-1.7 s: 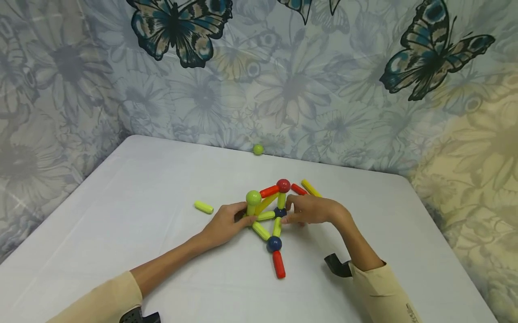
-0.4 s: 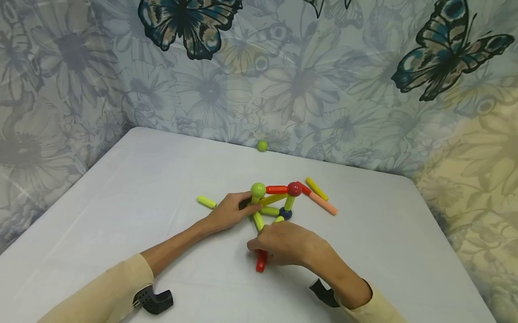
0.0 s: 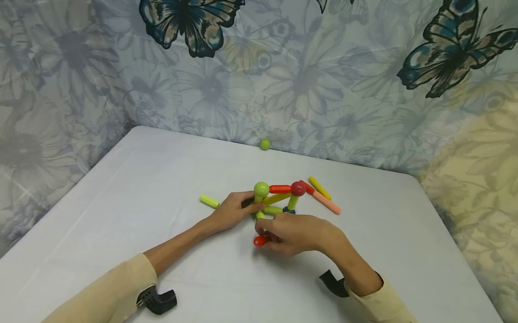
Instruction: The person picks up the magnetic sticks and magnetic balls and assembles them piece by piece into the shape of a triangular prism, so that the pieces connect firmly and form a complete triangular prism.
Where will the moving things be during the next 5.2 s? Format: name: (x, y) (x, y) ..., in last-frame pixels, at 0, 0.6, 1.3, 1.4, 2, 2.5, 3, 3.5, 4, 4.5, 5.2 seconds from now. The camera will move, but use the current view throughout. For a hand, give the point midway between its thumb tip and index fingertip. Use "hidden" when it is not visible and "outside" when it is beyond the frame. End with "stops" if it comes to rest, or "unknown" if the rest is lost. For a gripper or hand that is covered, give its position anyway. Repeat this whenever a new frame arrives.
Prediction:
short red magnetic stick: (261, 240) (272, 228) stops
green magnetic ball: (265, 144) (265, 144) (265, 144) (265, 144) (265, 144) (265, 144) (266, 145) (290, 154) (313, 167) (299, 197) (279, 216)
right hand: (272, 247) (281, 236) (292, 212) (291, 212) (291, 211) (302, 176) (274, 150) (293, 157) (318, 171) (304, 203) (281, 223)

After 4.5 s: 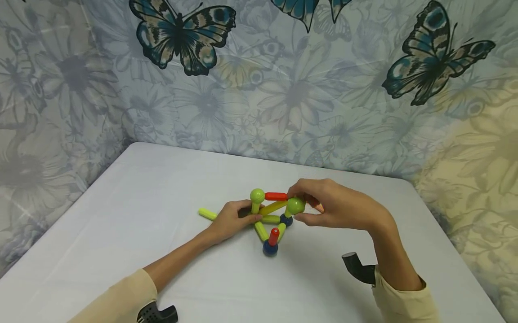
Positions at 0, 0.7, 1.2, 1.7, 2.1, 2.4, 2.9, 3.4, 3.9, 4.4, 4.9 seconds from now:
green magnetic ball: (295, 205) (277, 226) stops
short red magnetic stick: (303, 195) (303, 195) (303, 195) (303, 195) (304, 197) (304, 193) (304, 191) (289, 209) stops
left hand: (269, 214) (269, 214) (270, 215) (269, 214) (269, 214) (269, 214) (269, 214) (269, 215) (270, 214) (269, 206) (218, 220)
right hand: (300, 212) (279, 232) (305, 200) (318, 197) (314, 204) (315, 198) (312, 197) (297, 215) (296, 211) (295, 221) (291, 223)

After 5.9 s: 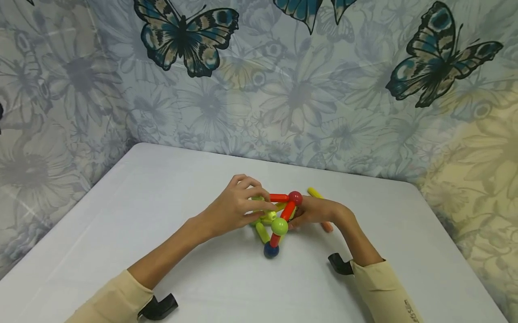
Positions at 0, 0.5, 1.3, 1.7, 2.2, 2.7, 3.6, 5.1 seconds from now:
magnetic stick and ball structure: (275, 217) (275, 217) (274, 212) (277, 209) (274, 202) (273, 200) (276, 202) (280, 200)
short red magnetic stick: (274, 240) (274, 240) (280, 232) (292, 222) (291, 210) hidden hidden (261, 210)
green magnetic ball: (279, 227) (279, 227) (285, 218) (295, 209) (294, 199) (293, 198) (297, 197) (266, 198)
short red magnetic stick: (288, 211) (288, 211) (287, 202) (287, 193) (281, 186) (281, 186) (283, 185) (284, 197)
short lime green magnetic stick: (268, 213) (268, 213) (269, 206) (276, 204) (276, 199) (276, 199) (280, 200) (273, 185)
long peach magnetic stick: (326, 226) (326, 226) (326, 226) (320, 218) (302, 226) (267, 214) (274, 211) hidden
left hand: (277, 212) (276, 213) (266, 211) (268, 221) (268, 219) (268, 219) (267, 223) (269, 213)
right hand: (292, 222) (294, 223) (298, 213) (334, 222) (321, 238) (283, 226) (287, 228) unknown

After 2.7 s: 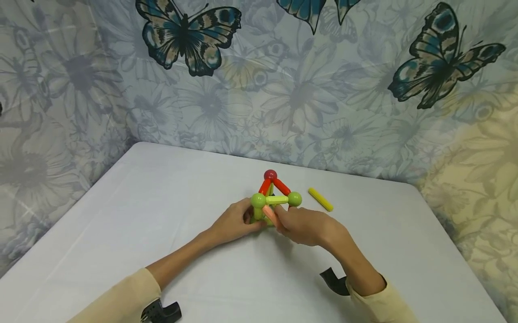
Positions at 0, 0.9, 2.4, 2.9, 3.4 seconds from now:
green magnetic ball: (295, 199) (298, 198) (267, 199) stops
short red magnetic stick: (282, 187) (284, 186) (285, 198) stops
short lime green magnetic stick: (277, 199) (281, 200) (274, 185) stops
long yellow magnetic stick: (321, 199) (321, 199) hidden (277, 212) (273, 208)

